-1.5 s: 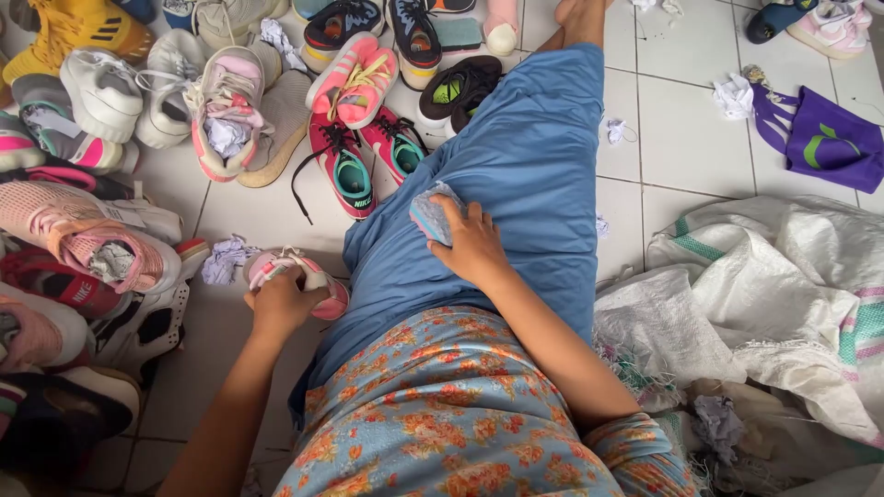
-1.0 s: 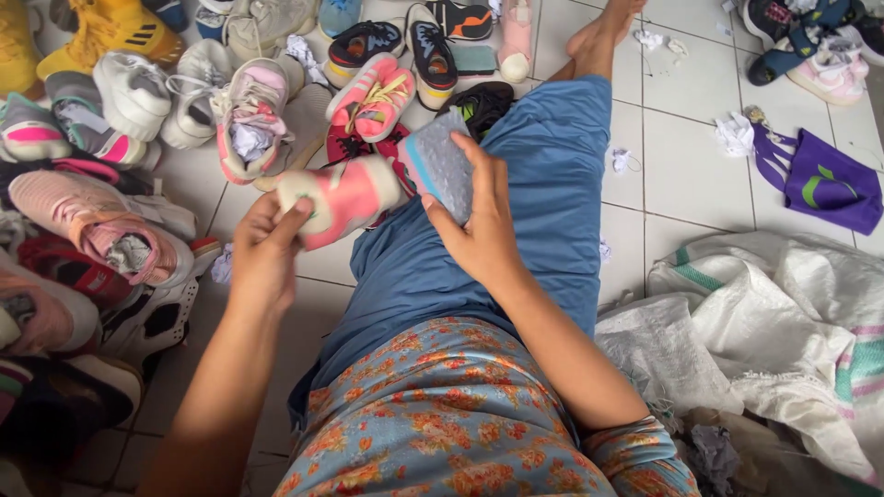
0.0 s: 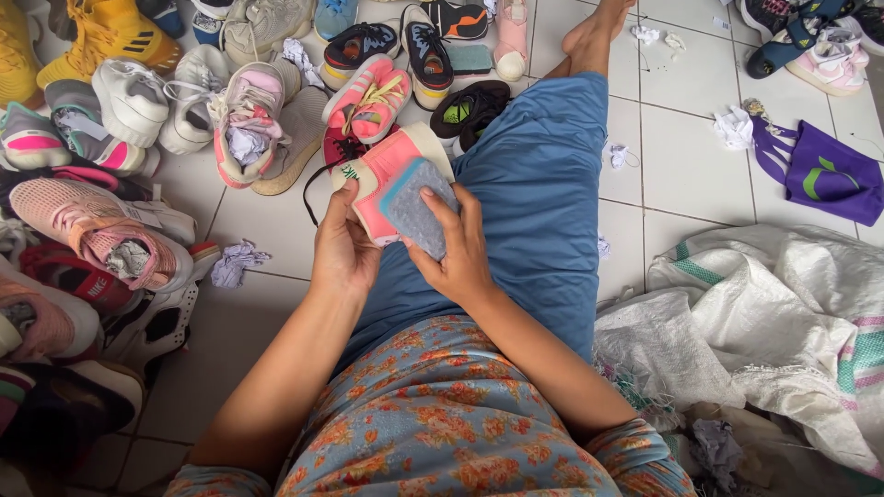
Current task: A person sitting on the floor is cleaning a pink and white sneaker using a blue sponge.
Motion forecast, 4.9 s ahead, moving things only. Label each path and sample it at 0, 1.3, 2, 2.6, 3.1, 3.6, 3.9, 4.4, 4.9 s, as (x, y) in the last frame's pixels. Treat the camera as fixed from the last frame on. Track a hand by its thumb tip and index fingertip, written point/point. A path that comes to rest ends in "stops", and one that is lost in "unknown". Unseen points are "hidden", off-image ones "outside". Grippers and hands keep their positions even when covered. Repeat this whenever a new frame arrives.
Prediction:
pink and white Nike sneaker: (384, 177) (404, 170) (446, 226) (453, 233) stops
blue sponge: (417, 204) (446, 204) (477, 231) (477, 207) (459, 191) (485, 192) (498, 206) (502, 213) (494, 228)
left hand: (353, 182)/(364, 177) (388, 187)/(380, 166) (454, 295)/(468, 293) (451, 305)/(473, 292) (456, 303)/(467, 296) (457, 306)/(470, 297) (458, 305)/(474, 293) (459, 304)/(466, 297) (462, 301)/(464, 297)
right hand: (407, 235)/(426, 189) (433, 235)/(456, 190) (480, 253)/(476, 212) (476, 234)/(481, 188) (459, 220)/(459, 177) (483, 219)/(490, 179) (492, 231)/(502, 191) (498, 236)/(506, 199) (492, 252)/(498, 210)

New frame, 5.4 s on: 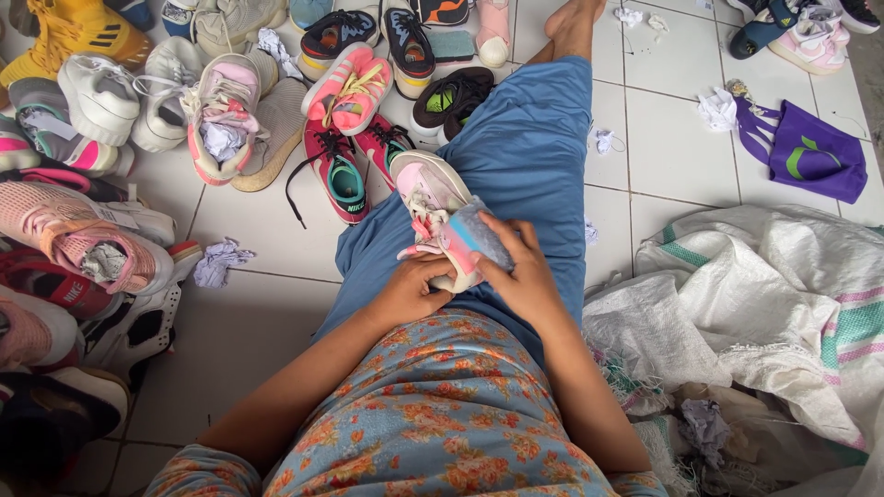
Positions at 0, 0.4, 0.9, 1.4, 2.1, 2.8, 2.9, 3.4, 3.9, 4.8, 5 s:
pink and white Nike sneaker: (437, 218) (438, 217) (444, 214) (449, 190) (452, 174) (416, 181) (413, 185) (402, 174) (411, 177) (441, 210) (440, 216)
blue sponge: (479, 236) (492, 239) (513, 237) (519, 211) (521, 169) (470, 206) (485, 204) (458, 224) (462, 199) (514, 200) (483, 221)
left hand: (452, 292)/(452, 286) (466, 296)/(458, 282) (471, 284)/(465, 270) (460, 215)/(454, 222) (407, 142)/(413, 145) (382, 164)/(379, 161) (374, 161)/(371, 160) (359, 162)/(358, 162) (375, 172)/(372, 164) (448, 257)/(449, 242) (459, 272)/(465, 264)
right hand: (484, 260)/(488, 215) (491, 258)/(499, 219) (508, 255)/(521, 220) (509, 236)/(538, 193) (499, 191)/(536, 152) (458, 233)/(478, 191) (472, 223)/(495, 186) (448, 252)/(461, 210) (455, 228)/(467, 185) (502, 227)/(523, 180) (484, 246)/(484, 198)

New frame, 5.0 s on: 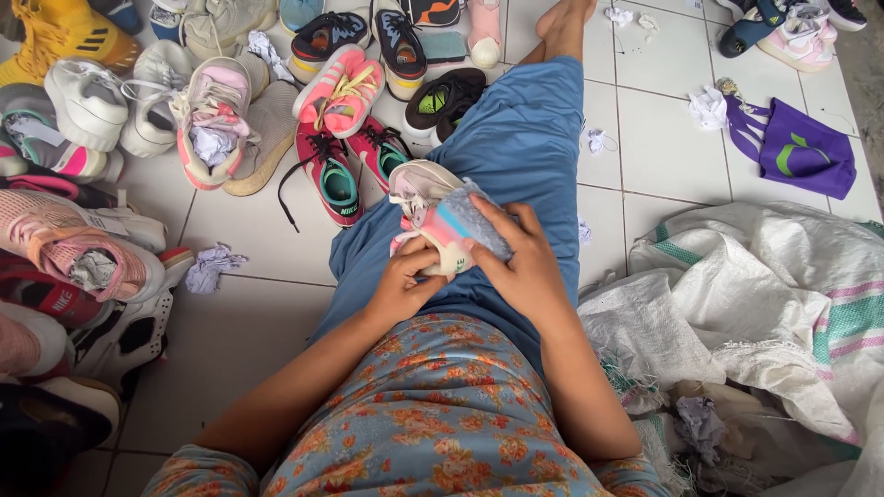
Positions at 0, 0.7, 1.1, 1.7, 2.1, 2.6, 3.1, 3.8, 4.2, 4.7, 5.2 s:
pink and white Nike sneaker: (430, 217) (442, 231) (449, 234) (457, 227) (454, 225) (447, 225) (451, 226) stops
blue sponge: (472, 221) (459, 213) (450, 197) (474, 153) (485, 164) (473, 209) (492, 216) (491, 240) (495, 249) (511, 253) (518, 253)
left hand: (449, 272)/(456, 265) (453, 294)/(466, 288) stops
right hand: (474, 246)/(473, 198) (462, 237)/(459, 192) (455, 220)/(453, 175) (475, 184)/(474, 141) (483, 193)/(488, 150) (470, 229)/(475, 188) (484, 237)/(495, 199) (486, 255)/(494, 218) (490, 266)/(497, 227) (504, 274)/(516, 236) (513, 269)/(524, 234)

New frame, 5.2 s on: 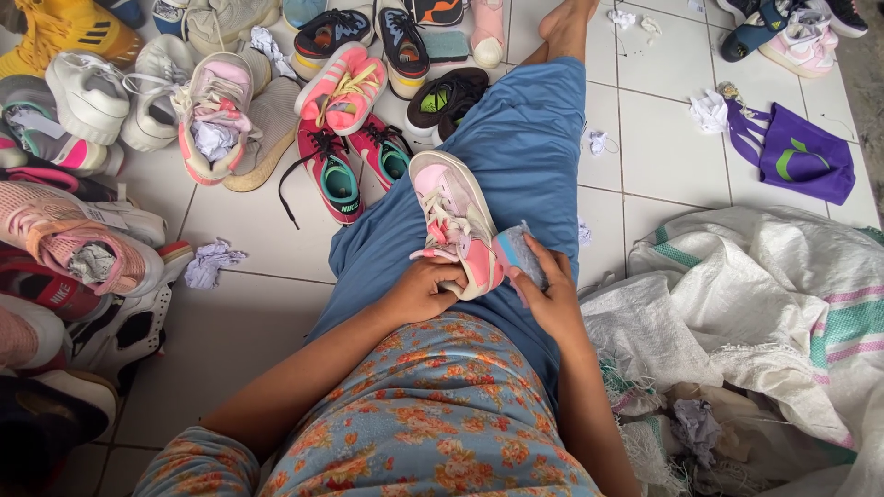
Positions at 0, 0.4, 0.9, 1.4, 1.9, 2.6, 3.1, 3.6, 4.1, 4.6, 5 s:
pink and white Nike sneaker: (456, 224) (453, 223) (453, 223) (452, 223) (454, 222) (455, 221) (474, 184) (440, 180) (413, 174) stops
blue sponge: (519, 255) (513, 261) (521, 267) (510, 279) (511, 284) (510, 285) (537, 231) (504, 195) (473, 213) (462, 225) (456, 213)
left hand: (458, 295)/(465, 291) (458, 294)/(466, 292) (457, 294)/(465, 290) (459, 295)/(465, 291) (459, 295)/(467, 290) (471, 302)/(472, 287) (475, 197)/(461, 206) (397, 150)/(400, 155) (388, 164)/(374, 165) (388, 167)/(367, 170) (405, 177)/(381, 174)
right hand: (515, 271)/(526, 237) (509, 281)/(520, 243) (516, 282)/(528, 244) (506, 291)/(517, 254) (504, 300)/(518, 261) (506, 304)/(522, 265) (514, 255)/(551, 216) (484, 219)/(516, 180) (460, 238)/(481, 200) (458, 251)/(465, 212) (448, 238)/(459, 198)

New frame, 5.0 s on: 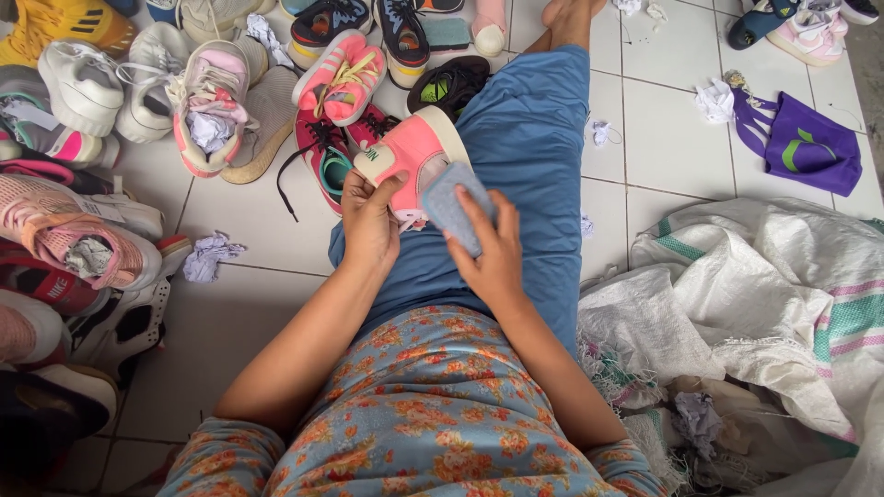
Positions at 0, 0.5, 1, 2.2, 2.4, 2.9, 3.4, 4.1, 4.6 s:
pink and white Nike sneaker: (412, 163) (440, 159) (451, 208) (463, 231) (465, 230) (464, 225) stops
blue sponge: (457, 206) (506, 186) (534, 201) (464, 192) (482, 175) (495, 191) (497, 225) (509, 252) (515, 250)
left hand: (405, 168)/(381, 166) (433, 175)/(406, 159) (447, 255)/(436, 258) (456, 286)/(460, 288) stops
right hand: (449, 232)/(460, 191) (487, 212)/(517, 170) (527, 225)/(551, 178) (467, 218)/(466, 171) (483, 204)/(485, 159) (493, 219)/(498, 173) (494, 247)/(499, 204) (509, 272)/(517, 229) (510, 271)/(520, 232)

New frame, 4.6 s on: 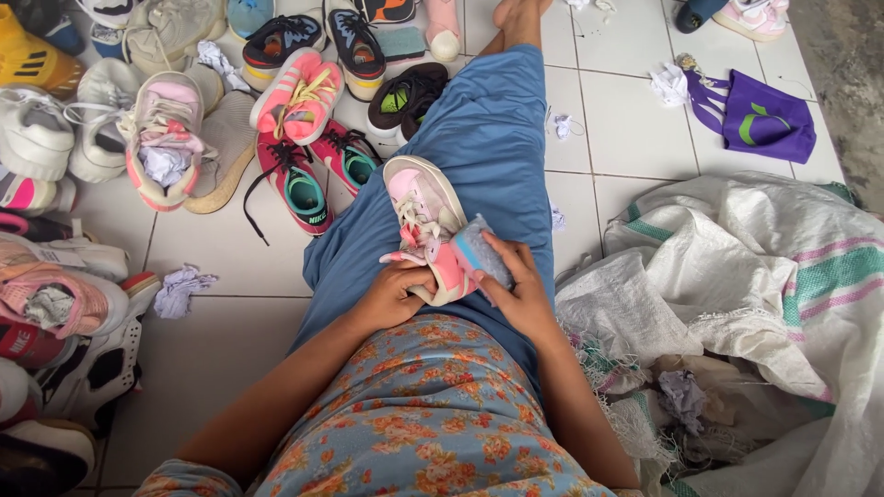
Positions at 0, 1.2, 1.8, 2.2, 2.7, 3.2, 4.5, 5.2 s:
pink and white Nike sneaker: (428, 229) (426, 226) (427, 227) (429, 189) (413, 169) (390, 157) (406, 160) (410, 224)
blue sponge: (482, 253) (471, 271) (492, 268) (517, 222) (473, 195) (429, 216) (465, 192) (445, 235)
left hand: (427, 295)/(433, 295) (427, 291)/(429, 294) (429, 291)/(432, 294) (436, 224)/(421, 220) (394, 161)/(376, 156) (362, 153)/(348, 159) (389, 173)/(366, 173) (429, 286)/(429, 293)
right hand: (480, 274)/(485, 234) (469, 294)/(473, 249) (489, 289)/(499, 247) (500, 244)/(530, 201) (456, 214)/(485, 178) (419, 241)/(439, 204) (446, 217)/(475, 178) (451, 258)/(443, 209)

